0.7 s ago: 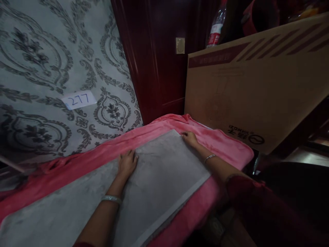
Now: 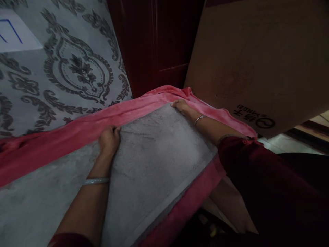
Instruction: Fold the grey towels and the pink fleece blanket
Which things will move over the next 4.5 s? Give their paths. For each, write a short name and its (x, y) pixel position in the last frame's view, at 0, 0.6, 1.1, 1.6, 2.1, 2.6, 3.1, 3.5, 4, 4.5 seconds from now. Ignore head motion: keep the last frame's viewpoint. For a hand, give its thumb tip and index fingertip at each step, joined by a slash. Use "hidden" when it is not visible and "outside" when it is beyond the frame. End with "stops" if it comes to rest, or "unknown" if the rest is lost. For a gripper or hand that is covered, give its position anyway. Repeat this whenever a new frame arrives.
grey towel: (100, 182) (103, 180) (102, 176) (108, 172) stops
left hand: (118, 129)/(118, 130) (120, 131)/(119, 132) (119, 130)/(118, 132) (171, 127)/(170, 118) (175, 124)/(177, 118) (162, 108)/(166, 108) (162, 109)/(167, 110) (173, 124)/(170, 117) (128, 166)/(129, 150) outside
right hand: (168, 106)/(173, 106) (176, 114)/(181, 116) (202, 135)/(204, 135) (202, 137)/(199, 131) (173, 145)/(172, 130) (176, 137)/(173, 127) (170, 135)/(164, 125) (187, 168)/(178, 155) (188, 167)/(179, 154) (179, 170)/(171, 155)

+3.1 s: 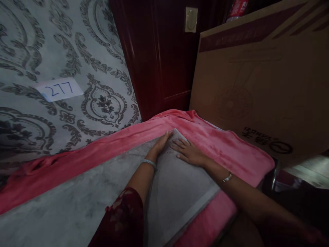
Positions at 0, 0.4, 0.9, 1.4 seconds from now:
left hand: (168, 132)/(174, 131) (178, 146)/(176, 138) (134, 187)/(136, 171) outside
right hand: (175, 157)/(170, 147) (193, 196)/(183, 180) (193, 195)/(184, 179) (183, 197)/(176, 179)

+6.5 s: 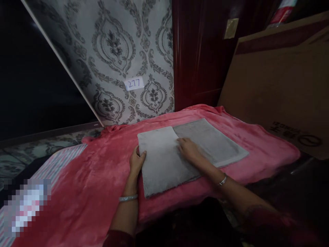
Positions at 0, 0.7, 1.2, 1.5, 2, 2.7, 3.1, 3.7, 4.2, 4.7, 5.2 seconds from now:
left hand: (145, 152)/(138, 146) (143, 151)/(137, 147) (143, 139)/(142, 140) (141, 139)/(140, 140) (146, 150)/(141, 145) (149, 168)/(139, 155) (147, 167)/(136, 157) (151, 154)/(149, 146) (172, 135)/(171, 130) (172, 136)/(171, 130) (175, 135)/(170, 129)
right hand: (176, 147)/(175, 141) (162, 143)/(163, 135) (163, 143)/(164, 136) (163, 143)/(163, 136) (163, 143)/(164, 136) (166, 161)/(165, 149) (173, 163)/(171, 151) (185, 157)/(184, 149) (184, 156)/(180, 145) (190, 160)/(182, 153) (187, 171)/(181, 157)

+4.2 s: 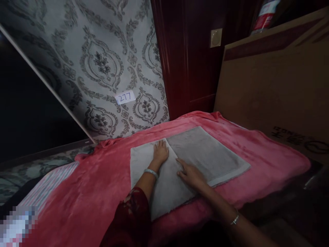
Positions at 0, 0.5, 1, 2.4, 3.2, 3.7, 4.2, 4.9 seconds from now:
grey towel: (181, 163) (181, 163) (181, 163) (180, 161) (166, 171) stops
left hand: (167, 148)/(167, 142) (168, 148)/(167, 142) (170, 147)/(166, 140) (183, 167)/(179, 155) unknown
right hand: (180, 172)/(176, 159) (186, 177)/(179, 168) (184, 191)/(177, 174) (213, 146)/(209, 146) (171, 198)/(163, 193) (150, 204)/(143, 203) (150, 205)/(146, 209) (149, 209)/(146, 212)

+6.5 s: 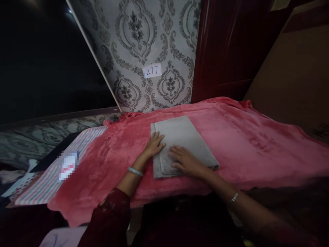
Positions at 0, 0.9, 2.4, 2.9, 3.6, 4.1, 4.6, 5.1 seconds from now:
grey towel: (180, 144) (179, 144) (167, 152) stops
left hand: (164, 144)/(164, 136) (173, 158)/(167, 151) unknown
right hand: (172, 165)/(167, 153) (199, 150)/(201, 139) (192, 141)/(191, 138) (152, 150)/(147, 141) (188, 139)/(188, 130) (153, 168)/(151, 155) (196, 157)/(195, 145) (197, 157)/(196, 147)

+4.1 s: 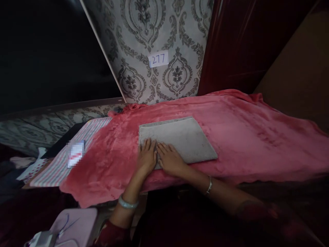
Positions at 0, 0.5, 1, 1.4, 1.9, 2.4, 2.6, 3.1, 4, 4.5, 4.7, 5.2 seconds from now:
left hand: (153, 149)/(154, 140) (154, 152)/(155, 143) (155, 154)/(154, 142) (146, 136)/(146, 128) (153, 134)/(149, 129) (153, 134)/(150, 129) (150, 134)/(149, 129) (147, 166)/(147, 154) (153, 138)/(154, 130) (156, 136)/(154, 129) (151, 134)/(150, 128) (142, 131)/(137, 128)
right hand: (157, 158)/(155, 146) (200, 149)/(199, 138) (201, 149)/(200, 139) (159, 140)/(155, 130) (175, 130)/(176, 123) (190, 128)/(192, 121) (189, 127)/(192, 120) (150, 171)/(148, 157) (166, 139)/(161, 130) (183, 128)/(187, 121) (188, 127)/(190, 119) (191, 124)/(193, 119)

